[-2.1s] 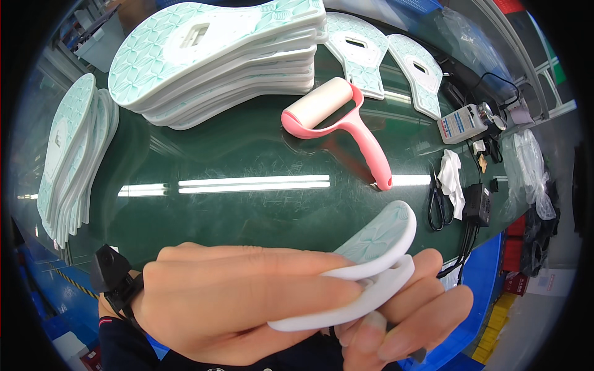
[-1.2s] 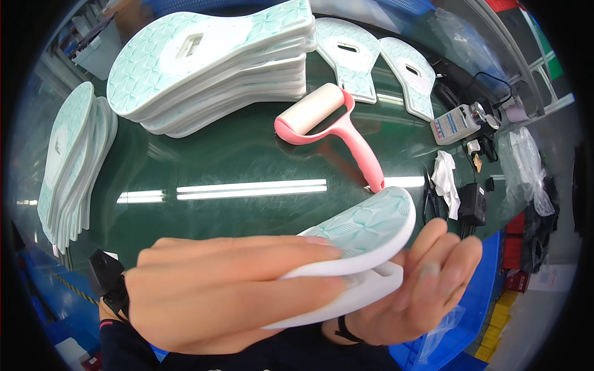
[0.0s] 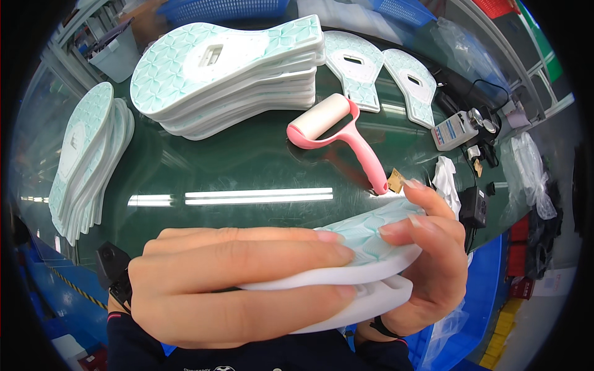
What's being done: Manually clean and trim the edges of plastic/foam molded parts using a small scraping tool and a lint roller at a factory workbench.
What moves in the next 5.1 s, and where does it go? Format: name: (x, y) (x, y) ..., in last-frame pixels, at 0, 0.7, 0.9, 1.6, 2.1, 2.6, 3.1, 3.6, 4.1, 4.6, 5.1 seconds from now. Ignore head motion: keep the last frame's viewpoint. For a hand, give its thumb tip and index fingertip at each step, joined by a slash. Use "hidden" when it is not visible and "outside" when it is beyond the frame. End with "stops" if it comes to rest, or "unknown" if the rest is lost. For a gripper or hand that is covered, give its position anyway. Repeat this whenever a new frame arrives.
white and mint molded pad: (357, 264) (352, 277) (336, 261) (317, 243) (301, 249) (312, 247) (321, 218) (338, 236) (279, 198) (299, 213) (313, 212)
small scraper blade: (395, 180) (395, 180) (395, 180) (395, 180) (395, 180) (395, 180) (395, 180) (395, 180) (395, 180) (411, 185) (349, 329)
left hand: (307, 309)/(310, 292) (313, 328)/(327, 288) (326, 305)/(318, 275) (281, 312)/(269, 261) (265, 323)/(260, 294) (285, 273)/(296, 199) (237, 285)/(194, 258) (255, 305)/(217, 271) (237, 256)/(227, 219) (250, 279)/(243, 248) (276, 289)/(290, 258)
right hand: (344, 292)/(400, 226) (345, 295)/(391, 240) (338, 281)/(377, 244) (360, 247)/(372, 213) (343, 244)/(351, 216) (340, 266)/(349, 230) (366, 297)/(408, 203) (385, 281)/(421, 205) (346, 202)/(352, 156) (391, 178)/(401, 176) (343, 329)/(393, 295)

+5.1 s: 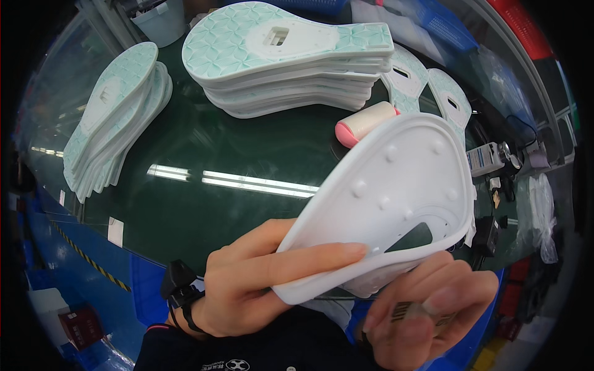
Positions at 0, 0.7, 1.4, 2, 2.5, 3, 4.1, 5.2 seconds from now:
white and mint molded pad: (385, 209) (381, 221) (396, 223) (394, 233) (392, 241) (379, 226) (370, 232) (350, 245)
small scraper blade: (418, 315) (400, 318) (412, 326) (457, 317) (407, 341) (444, 313) hidden (433, 200)
left hand: (322, 280)/(352, 249) (330, 292)/(368, 263) (335, 288)/(371, 263) (305, 323)/(337, 289) (314, 336)/(341, 304) (328, 315)/(329, 292) (278, 327)/(254, 282) (316, 282)/(265, 242)
right hand: (402, 319)/(445, 290) (341, 296)/(387, 297) (351, 312)/(406, 310) (423, 299)/(455, 302) (359, 304)/(401, 311) (406, 312)/(440, 312) (407, 298)/(449, 226) (381, 249)/(400, 183)

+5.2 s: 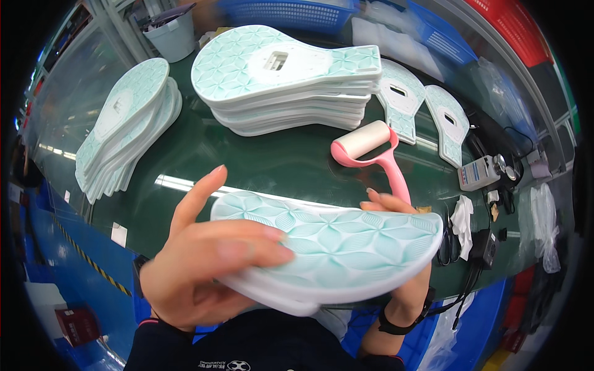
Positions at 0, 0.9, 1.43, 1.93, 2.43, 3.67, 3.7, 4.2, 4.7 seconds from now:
white and mint molded pad: (329, 250) (307, 247) (317, 251) (303, 259) (290, 231) (273, 260) (284, 259) (288, 244) (296, 248)
small scraper blade: (423, 211) (423, 211) (423, 211) (423, 211) hidden (419, 217) (423, 219) (385, 327) (378, 331)
pink lint roller: (375, 157) (375, 157) (375, 157) (421, 161) (417, 275) (367, 163) stops
left hand: (295, 282)/(240, 234) (312, 306)/(340, 287) (294, 274)/(301, 249) (291, 293)/(285, 271) (285, 260)/(273, 244) (269, 296)/(237, 266) (271, 296)/(240, 266) (262, 286)/(249, 274) (279, 283)/(270, 279)
right hand: (365, 257)/(384, 195) (348, 289)/(364, 241) (393, 217)/(414, 184) (438, 185)/(434, 177) (429, 321)/(444, 261) (426, 218)/(433, 211) (428, 217)/(435, 212) (360, 296)/(390, 282) (316, 308)/(367, 306)

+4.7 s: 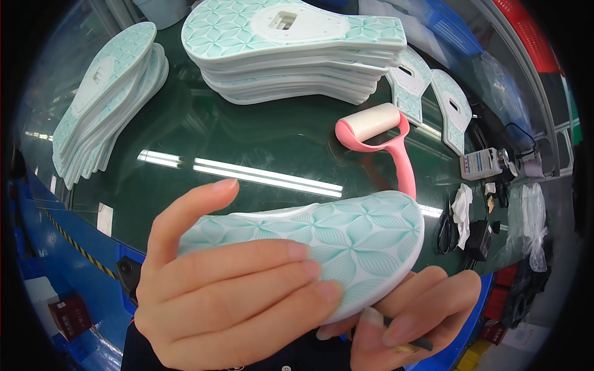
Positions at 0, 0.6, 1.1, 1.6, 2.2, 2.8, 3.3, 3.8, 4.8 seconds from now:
white and mint molded pad: (320, 250) (297, 276) (313, 276) (297, 254) (286, 232) (274, 267) (307, 257) (321, 264) (329, 254)
small scraper blade: (413, 341) (449, 190) hidden hidden hidden hidden hidden hidden (451, 188)
pink lint roller: (384, 144) (384, 144) (384, 141) (434, 293) (416, 250) (400, 154) stops
left hand: (293, 289)/(283, 287) (254, 310)/(244, 316) (284, 312)/(262, 308) (307, 280)/(287, 269) (285, 267)/(262, 153) (263, 319)/(229, 247) (293, 305)/(203, 136) (290, 277)/(257, 270) (283, 293)/(291, 255)
right hand: (356, 330)/(414, 321) (463, 175)/(457, 172) (392, 168)/(406, 142) (470, 302)/(479, 290) (455, 286)/(477, 264) (419, 171)/(437, 140) (346, 264)/(359, 244) (362, 265)/(377, 249) (353, 267)/(363, 251)

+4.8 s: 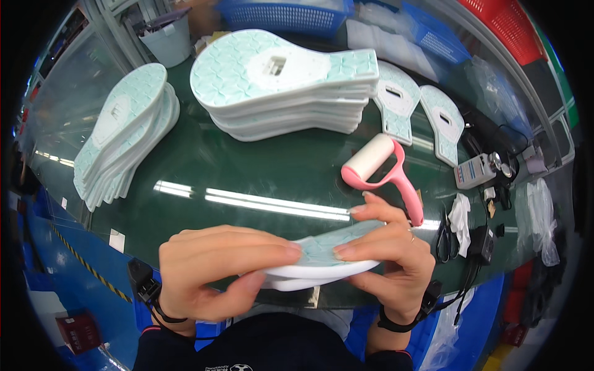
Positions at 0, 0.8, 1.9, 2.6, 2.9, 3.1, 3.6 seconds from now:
white and mint molded pad: (317, 258) (252, 64) (271, 64) stops
white and mint molded pad: (115, 111) (115, 111) (115, 111) (115, 111) (54, 115) (46, 124) hidden
left hand: (277, 284)/(284, 255) (138, 69)/(136, 55) (312, 167)/(318, 120) (150, 124)/(135, 99) (147, 124)/(138, 105) (140, 124)/(134, 107) (97, 189)/(88, 168)
right hand: (340, 270)/(343, 253) (363, 112)/(363, 83) (337, 180)/(334, 160) (325, 248)/(314, 236) stops

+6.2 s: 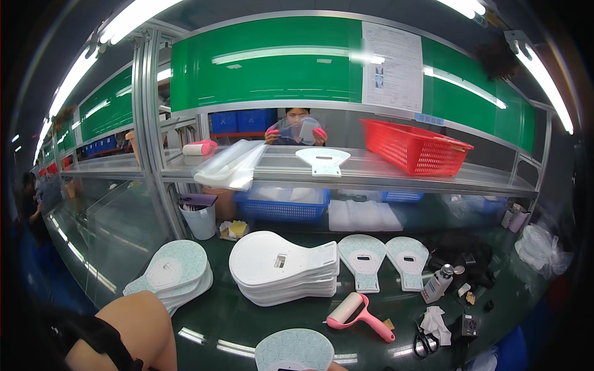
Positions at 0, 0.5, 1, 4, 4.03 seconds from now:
white and mint molded pad: (294, 354) (293, 364) (316, 347) (341, 323) (342, 323)
right hand: outside/(300, 364) outside/(305, 366) outside/(312, 362) (409, 327)/(376, 319) (414, 328)/(380, 317)

